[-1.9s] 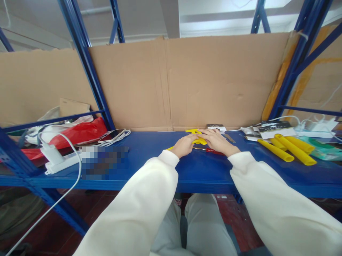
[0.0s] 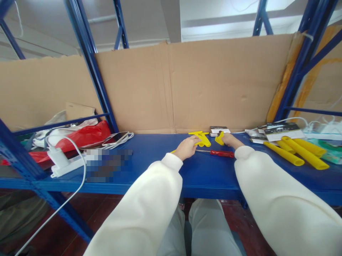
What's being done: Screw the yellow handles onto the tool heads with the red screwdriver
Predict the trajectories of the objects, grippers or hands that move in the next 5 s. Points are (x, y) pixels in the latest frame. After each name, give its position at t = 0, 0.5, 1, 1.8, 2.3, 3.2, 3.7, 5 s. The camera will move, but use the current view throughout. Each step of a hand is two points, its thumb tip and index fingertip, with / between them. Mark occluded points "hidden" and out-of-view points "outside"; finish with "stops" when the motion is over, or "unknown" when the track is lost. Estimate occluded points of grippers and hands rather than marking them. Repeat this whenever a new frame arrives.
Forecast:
yellow T-shaped scraper handle: (174, 151) (174, 151) (187, 145) (208, 134) (191, 137) stops
small yellow clamp plate: (220, 139) (215, 140) stops
left hand: (195, 145)/(203, 143) (195, 145)/(203, 142) (195, 145)/(201, 142) (196, 145)/(198, 136) (191, 139)/(188, 135) (192, 145)/(195, 144) (194, 146)/(195, 142) (191, 140)/(194, 136)
right hand: (216, 139)/(217, 139) (217, 140)/(215, 141) (214, 137)/(211, 139) (219, 122)/(221, 123) (215, 125)/(216, 122) (203, 145)/(199, 144) (204, 146)/(200, 144) (281, 140)/(277, 140)

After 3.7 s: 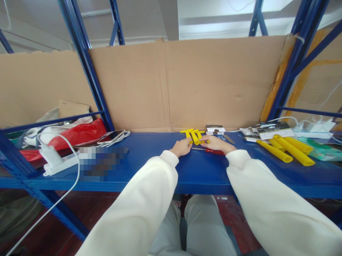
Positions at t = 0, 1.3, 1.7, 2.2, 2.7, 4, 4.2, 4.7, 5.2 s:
yellow-handled scraper: (298, 145) (295, 144) (290, 139) (203, 124) (198, 132) (170, 132) (174, 136) (178, 141) (180, 143)
black and white cardboard sleeve: (275, 129) (275, 129) (265, 124) (194, 120) (192, 126) (188, 134) (196, 127) (213, 128) (213, 129)
left hand: (190, 144)/(192, 141) (187, 139)/(190, 135) (188, 139)/(191, 134) (193, 140)/(191, 129) (198, 140)/(198, 136) (166, 128)/(167, 125) (171, 131)/(168, 126) (180, 134)/(176, 129) (183, 135)/(179, 130)
right hand: (200, 144)/(196, 143) (273, 139)/(270, 139) (267, 130)/(263, 128) (202, 125)/(201, 120) (193, 132)/(197, 120) (195, 126)/(201, 132) (204, 122)/(209, 125) (219, 126)/(220, 124) (217, 131)/(216, 130)

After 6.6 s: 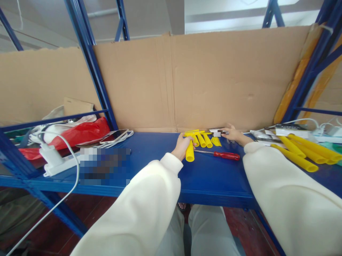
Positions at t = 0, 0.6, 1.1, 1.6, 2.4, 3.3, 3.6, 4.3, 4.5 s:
red-handled screwdriver: (220, 154) (220, 154) (220, 154) (220, 154) (220, 154) (215, 152) (214, 150) (216, 146) (216, 147)
yellow-handled scraper: (190, 148) (190, 148) (190, 148) (190, 148) (189, 148) (172, 154) stops
left hand: (193, 139)/(187, 132) (193, 139)/(187, 132) (193, 139)/(187, 132) (192, 139)/(187, 132) (192, 138)/(187, 132) (178, 144)/(178, 144) (180, 147)/(180, 147) stops

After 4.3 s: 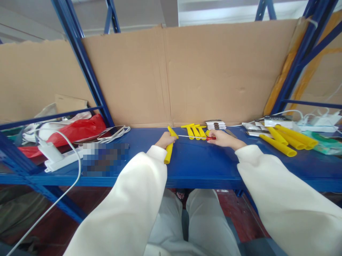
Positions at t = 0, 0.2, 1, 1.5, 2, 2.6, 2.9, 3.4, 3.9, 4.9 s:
right hand: (207, 140)/(210, 138) (207, 141)/(209, 139) (207, 140)/(209, 138) (213, 138)/(213, 137) (214, 140)/(214, 140) stops

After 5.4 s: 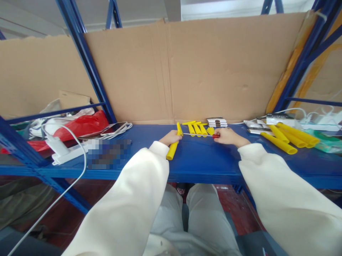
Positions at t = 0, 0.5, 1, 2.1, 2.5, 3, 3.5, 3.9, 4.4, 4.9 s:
yellow-handled scraper: (174, 144) (175, 144) (174, 144) (174, 144) (174, 144) (174, 144) (175, 143) (191, 143) (205, 143) (203, 144)
left hand: (180, 139)/(181, 139) (180, 139)/(181, 139) (180, 139)/(181, 139) (180, 139)/(180, 139) (180, 139)/(181, 139) (179, 139)/(180, 138) (181, 137)/(181, 136) (199, 136)/(202, 136) (212, 135)/(215, 136) (210, 137)/(212, 137)
right hand: (215, 139)/(215, 138) (215, 138)/(215, 138) (215, 138)/(215, 138) (215, 139)/(216, 138) (216, 139)/(217, 139) (215, 140)/(216, 139) (210, 143)/(212, 141) (206, 134)/(208, 133) (212, 129)/(212, 131) (222, 129)/(220, 130)

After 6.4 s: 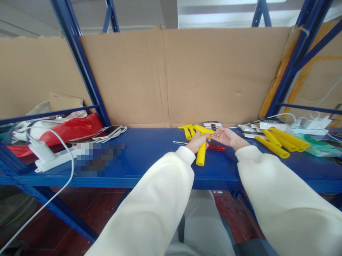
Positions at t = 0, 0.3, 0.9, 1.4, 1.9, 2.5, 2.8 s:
red-handled screwdriver: (211, 147) (211, 147) (211, 147) (205, 145) (207, 137) stops
yellow-handled scraper: (202, 146) (201, 146) (173, 141) (170, 145) stops
left hand: (208, 134)/(208, 133) (205, 134)/(204, 132) (178, 130)/(172, 122) (173, 137)/(168, 131) (175, 137)/(171, 131) stops
right hand: (216, 128)/(211, 128) (220, 126)/(216, 128) (208, 133)/(210, 135) (205, 148)/(208, 147) (206, 140)/(207, 139) (206, 140)/(207, 139) (207, 138)/(209, 137)

